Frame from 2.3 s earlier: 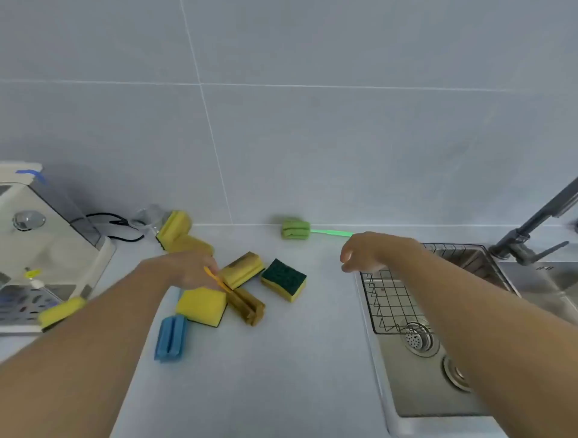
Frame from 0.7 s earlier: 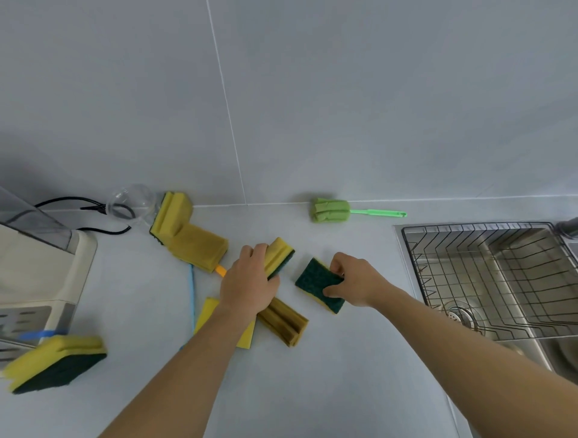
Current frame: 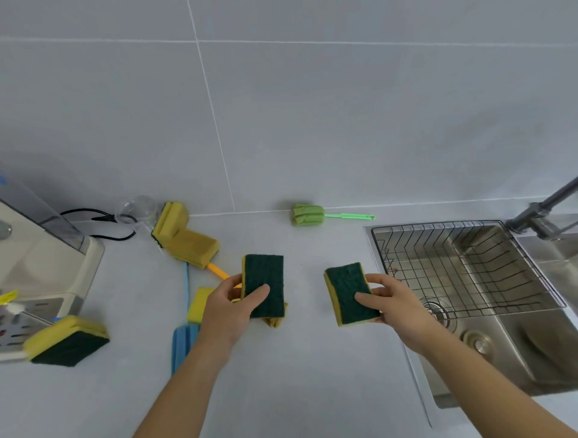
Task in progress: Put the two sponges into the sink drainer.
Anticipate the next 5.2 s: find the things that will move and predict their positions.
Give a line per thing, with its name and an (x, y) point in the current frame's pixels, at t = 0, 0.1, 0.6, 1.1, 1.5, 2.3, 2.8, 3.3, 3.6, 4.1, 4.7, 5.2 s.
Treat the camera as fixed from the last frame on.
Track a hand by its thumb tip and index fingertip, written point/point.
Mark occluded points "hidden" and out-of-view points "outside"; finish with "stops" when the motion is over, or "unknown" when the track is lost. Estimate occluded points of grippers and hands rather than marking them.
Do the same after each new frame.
yellow and green sponge: (264, 284) (270, 292) (337, 304) (408, 290) (437, 270) (423, 269) (427, 263) (422, 269) (415, 262) (410, 261) (403, 254) (403, 259)
yellow and green sponge: (350, 294) (362, 299) (442, 321) (499, 298) (493, 271) (448, 268) (454, 263) (447, 267) (444, 262) (423, 257) (424, 254) (428, 256)
left hand: (266, 285)/(256, 274) (272, 293)/(263, 282) (338, 308)/(330, 299) (410, 293)/(400, 287) (433, 273)/(433, 268) (419, 269)/(413, 267) (436, 273)/(417, 250) (428, 288)/(420, 249) (417, 279)/(413, 245) (411, 276)/(406, 246) (415, 274)/(407, 252) (400, 262)/(392, 256)
right hand: (356, 297)/(358, 280) (370, 304)/(371, 286) (453, 327)/(449, 310) (512, 302)/(505, 290) (503, 272)/(501, 263) (455, 267)/(456, 262) (456, 271)/(452, 246) (452, 285)/(436, 251) (449, 279)/(434, 248) (428, 268)/(415, 248) (425, 270)/(414, 249) (466, 275)/(457, 271)

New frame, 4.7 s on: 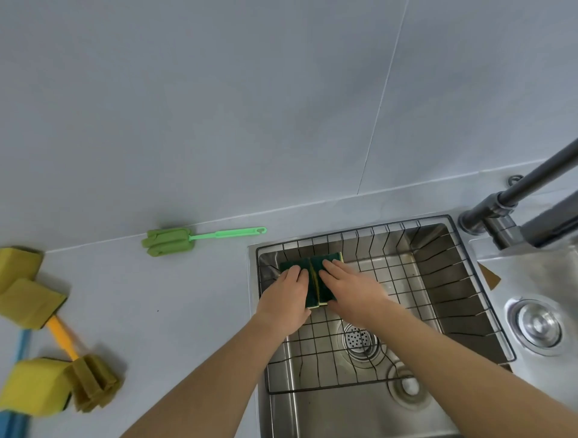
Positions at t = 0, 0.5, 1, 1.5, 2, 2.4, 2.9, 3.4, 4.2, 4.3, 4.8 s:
yellow and green sponge: (36, 387) (36, 387) (36, 387) (36, 387) (36, 387) (36, 387) (24, 388) outside outside outside outside
left hand: (311, 306)/(307, 272) (258, 312)/(261, 296) (107, 360)/(116, 341) outside outside outside outside outside outside outside outside
right hand: (326, 298)/(318, 266) (357, 321)/(358, 306) (286, 348)/(287, 331) (116, 369)/(134, 347) (24, 404)/(49, 379) (7, 417)/(18, 368) (23, 412)/(22, 365) outside outside outside outside

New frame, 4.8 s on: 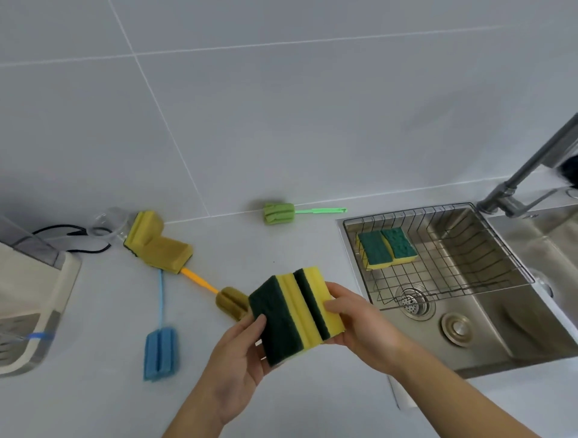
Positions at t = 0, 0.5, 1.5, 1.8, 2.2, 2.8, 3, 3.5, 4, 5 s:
yellow and green sponge: (284, 319) (348, 308) (446, 265) (454, 254) (444, 240) (426, 236) (424, 237) (426, 235) (431, 235) (431, 235)
yellow and green sponge: (320, 302) (383, 298) (471, 262) (477, 254) (445, 263) (430, 257) stops
left hand: (263, 319)/(277, 305) (336, 304)/(350, 299) (450, 262)/(454, 262) (459, 252)/(463, 247) (449, 242)/(458, 235) (431, 237)/(432, 232) (429, 240)/(429, 234) (427, 239)/(425, 234) (402, 275)/(392, 268) (215, 295)/(214, 282)
right hand: (323, 303)/(306, 286) (390, 298)/(374, 284) (476, 270)/(466, 242) (480, 255)/(465, 238) (454, 243)/(448, 232) (435, 235)/(430, 229) (434, 236)/(427, 230) (441, 235)/(433, 230) (461, 252)/(452, 247) (345, 274)/(346, 261)

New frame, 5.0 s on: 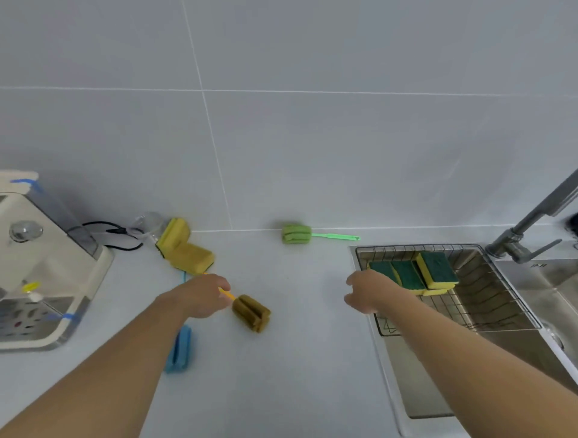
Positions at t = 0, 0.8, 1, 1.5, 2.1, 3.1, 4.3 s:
yellow and green sponge: (172, 235) (172, 235) (172, 235) (171, 236) (174, 240) (217, 260) (341, 277)
yellow and green sponge: (191, 258) (191, 258) (191, 258) (186, 258) (194, 258) (282, 271) (379, 285)
left hand: (228, 298)/(228, 287) (153, 270)/(146, 264) (158, 251)/(145, 251) (169, 242)/(163, 255) (169, 246)/(162, 257) (216, 270)/(202, 269) (367, 287)/(345, 261)
right hand: (349, 293)/(351, 282) (245, 276)/(251, 265) (224, 274)/(235, 262) (186, 275)/(207, 247) (197, 267)/(211, 252) (290, 273)/(286, 273) (393, 289)/(389, 271)

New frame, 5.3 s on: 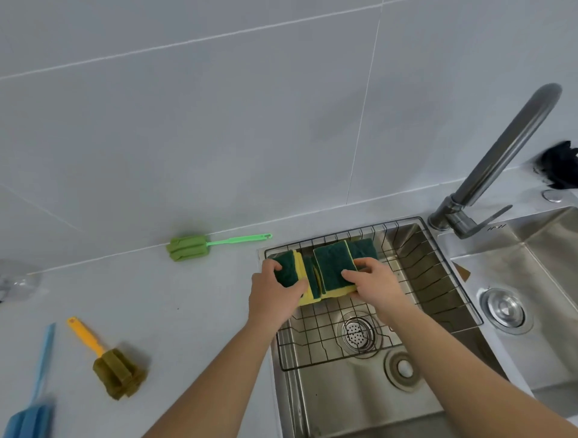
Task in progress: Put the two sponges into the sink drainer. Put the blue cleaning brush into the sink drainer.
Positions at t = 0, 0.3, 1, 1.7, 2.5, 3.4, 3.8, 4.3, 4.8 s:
yellow and green sponge: (292, 274) (296, 268) (297, 270) (303, 274) (304, 275) (299, 274) stops
yellow and green sponge: (336, 267) (327, 265) (325, 266) (325, 265) (326, 269) stops
left hand: (306, 278)/(284, 265) (314, 271)/(291, 260) (307, 281)/(292, 255) (306, 291)/(303, 252) (310, 294)/(304, 253) (125, 394)/(128, 386) outside/(19, 427) outside outside
right hand: (343, 271)/(347, 264) (335, 261)/(342, 257) (321, 272)/(319, 250) (329, 280)/(313, 246) (325, 287)/(319, 251) (279, 339)/(282, 327) (172, 384)/(183, 366) outside/(88, 412) (35, 416)/(61, 402)

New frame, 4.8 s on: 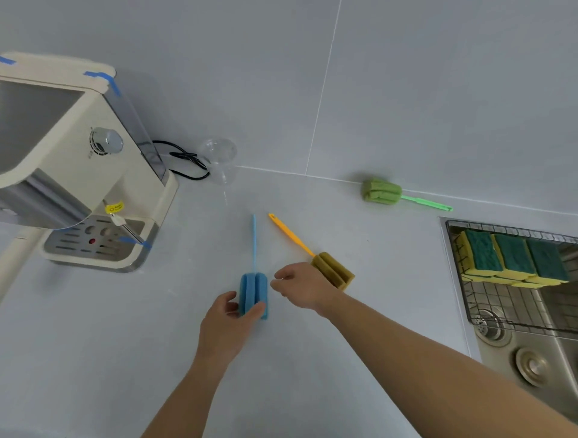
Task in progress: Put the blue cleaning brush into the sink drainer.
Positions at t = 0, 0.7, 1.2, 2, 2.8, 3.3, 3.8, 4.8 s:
blue sponge cleaning brush: (254, 282) (260, 293) (282, 275) (386, 285) outside outside outside (532, 291)
left hand: (261, 300)/(239, 293) (258, 324)/(247, 307) (262, 302)/(247, 285) (348, 296)/(348, 286) outside outside (538, 288)/(557, 286) (496, 290)/(506, 285)
right hand: (273, 280)/(277, 279) (268, 248)/(267, 252) (312, 234)/(309, 233) (464, 266)/(458, 257) outside outside outside (564, 301)/(557, 284)

